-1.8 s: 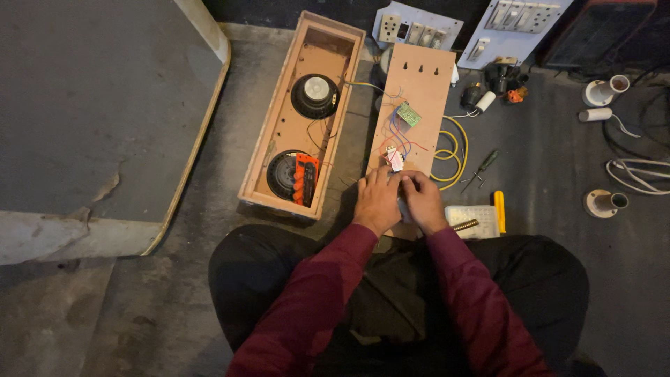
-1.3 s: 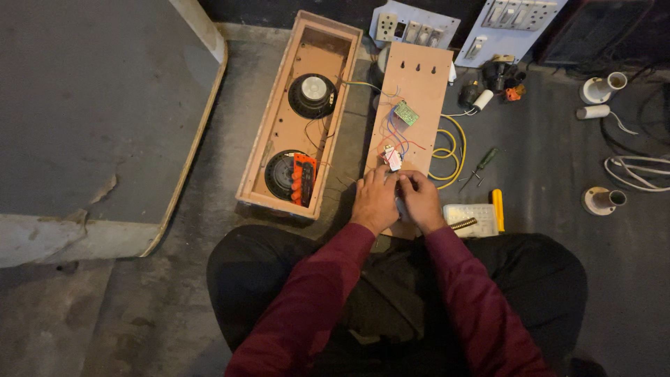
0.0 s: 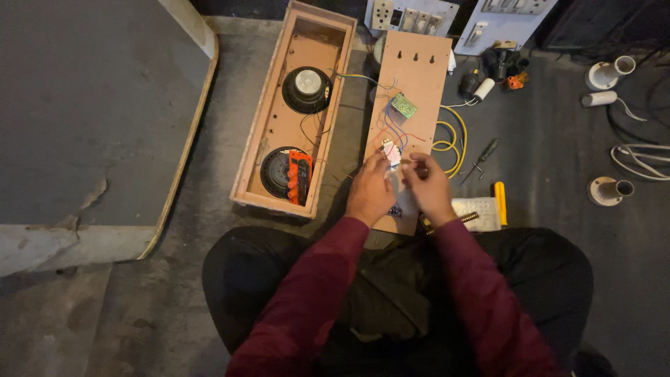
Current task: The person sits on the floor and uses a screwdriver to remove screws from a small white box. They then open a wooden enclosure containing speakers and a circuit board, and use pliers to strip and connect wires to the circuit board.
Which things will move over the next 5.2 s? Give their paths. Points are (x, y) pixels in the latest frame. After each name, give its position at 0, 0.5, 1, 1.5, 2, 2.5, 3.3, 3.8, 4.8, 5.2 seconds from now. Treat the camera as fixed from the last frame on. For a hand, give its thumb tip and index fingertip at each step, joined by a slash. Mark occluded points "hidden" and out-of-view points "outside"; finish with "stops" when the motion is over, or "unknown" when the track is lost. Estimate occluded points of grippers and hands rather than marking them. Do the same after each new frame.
left hand: (388, 180)/(388, 160) (382, 173)/(382, 160) (385, 188)/(380, 160) (380, 206)/(383, 198) (381, 199)/(388, 190) (388, 183)/(394, 176) (400, 196)/(409, 182) (401, 200)/(410, 184) (397, 212)/(401, 207) (395, 210)/(400, 206)
right hand: (405, 166)/(409, 158) (392, 165)/(405, 151) (393, 168)/(406, 155) (403, 202)/(403, 198) (401, 212)/(403, 207) (443, 183)/(447, 184) (444, 180)/(456, 178) (427, 210)/(432, 204) (441, 192)/(463, 181) (449, 183)/(464, 185)

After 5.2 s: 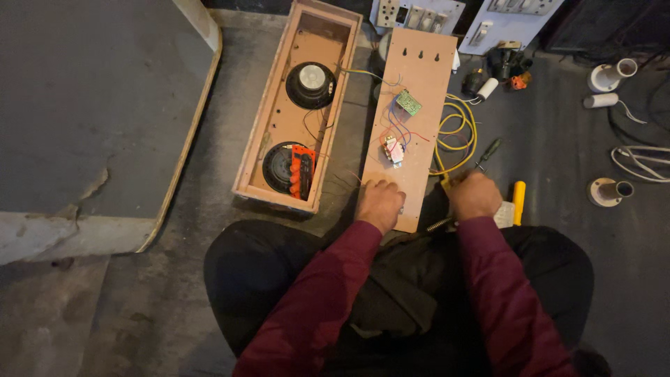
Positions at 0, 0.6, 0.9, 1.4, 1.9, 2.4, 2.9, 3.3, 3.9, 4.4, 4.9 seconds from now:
wooden back panel with circuit board: (409, 126) (409, 126) (409, 126) (409, 126) (409, 126) (409, 126) (409, 126) (409, 126) (409, 126) (413, 125) (412, 105)
clear plastic bit case: (502, 214) (502, 214) (499, 205) (486, 174) (507, 163) (507, 163) (507, 163) (507, 163) (507, 163) (531, 163) (548, 151)
pliers with striped handles: (439, 224) (455, 211) (463, 206) (474, 197) (490, 191) (477, 162) (498, 162) (478, 168) (478, 168) (490, 163) (491, 171)
light green bit screwdriver: (452, 197) (452, 197) (452, 197) (452, 197) (457, 188) (464, 177) (467, 175) (480, 162) stops
yellow-handled tool: (518, 202) (518, 202) (518, 202) (550, 206) (531, 209) hidden hidden hidden hidden hidden hidden
coiled yellow cable with plug: (455, 136) (455, 137) (455, 137) (455, 137) (455, 137) (461, 122) stops
left hand: (393, 206)/(398, 201) (394, 213)/(402, 204) (394, 214)/(402, 205) (394, 212)/(405, 205) (393, 214)/(399, 203) (398, 209)/(400, 191) (393, 197)/(395, 188) (388, 208)/(395, 201) (388, 205)/(396, 196) (393, 213)/(400, 197) (387, 185)/(389, 183)
right hand: (447, 179)/(462, 181) (431, 231)/(432, 221) (442, 226)/(450, 216) (480, 194)/(490, 189) (438, 206)/(446, 185) (475, 163)/(490, 161) (490, 165)/(516, 158) (426, 196)/(433, 191) (406, 200)/(410, 194) (467, 174)/(481, 161) (465, 175)/(498, 164)

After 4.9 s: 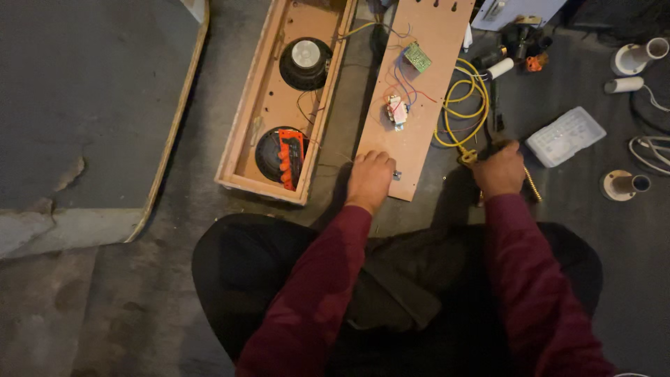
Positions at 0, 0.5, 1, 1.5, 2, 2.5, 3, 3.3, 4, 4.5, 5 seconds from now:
left hand: (387, 171)/(390, 169) (387, 175)/(398, 158) (384, 182)/(383, 169) (387, 180)/(388, 173) (387, 181)/(386, 176) (385, 183)/(386, 175) (372, 175)/(371, 160) (376, 175)/(373, 161) (404, 179)/(403, 170) (407, 175)/(405, 168) (409, 180)/(410, 172)
right hand: (472, 160)/(508, 149) (494, 160)/(507, 158) (476, 161)/(490, 164) (458, 153)/(470, 144) (475, 153)/(492, 145) (451, 171)/(465, 162) (405, 179)/(409, 170) (400, 179)/(407, 169) (411, 174)/(412, 167) (422, 170)/(427, 164) (490, 163)/(510, 155)

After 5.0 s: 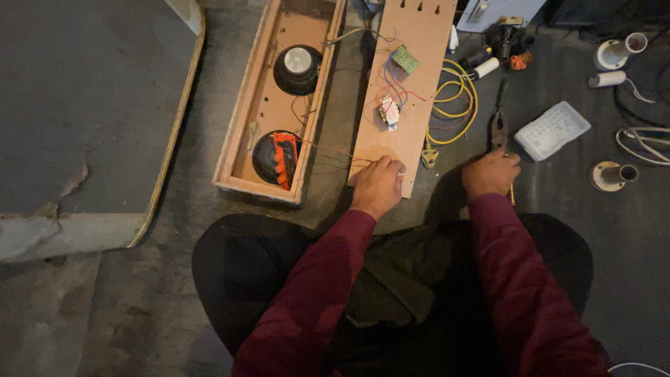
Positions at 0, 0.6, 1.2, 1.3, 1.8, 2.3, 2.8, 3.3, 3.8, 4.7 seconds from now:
clear plastic bit case: (553, 131) (553, 131) (553, 131) (553, 131) (553, 131) (550, 128) (557, 128) (427, 137) (397, 157) (394, 156)
light green bit screwdriver: hidden hidden (429, 162) (422, 162) (409, 166) (395, 164) (399, 166) (389, 160) hidden hidden
left hand: (402, 179)/(402, 171) (399, 179)/(401, 173) (417, 178)/(413, 170) (413, 167)/(408, 158) (417, 171)/(409, 163) (401, 164)/(399, 157) (403, 169)/(400, 160) (393, 153)/(399, 155) (378, 149)/(386, 153) (380, 146)/(389, 141)
right hand: (482, 161)/(502, 153) (489, 151)/(507, 153) (449, 149)/(442, 145) (440, 156)/(434, 155) (402, 199)/(402, 185) (510, 138)/(567, 139) (523, 130)/(566, 138) (410, 171)/(445, 145) (412, 161)/(408, 154) (415, 162)/(403, 155)

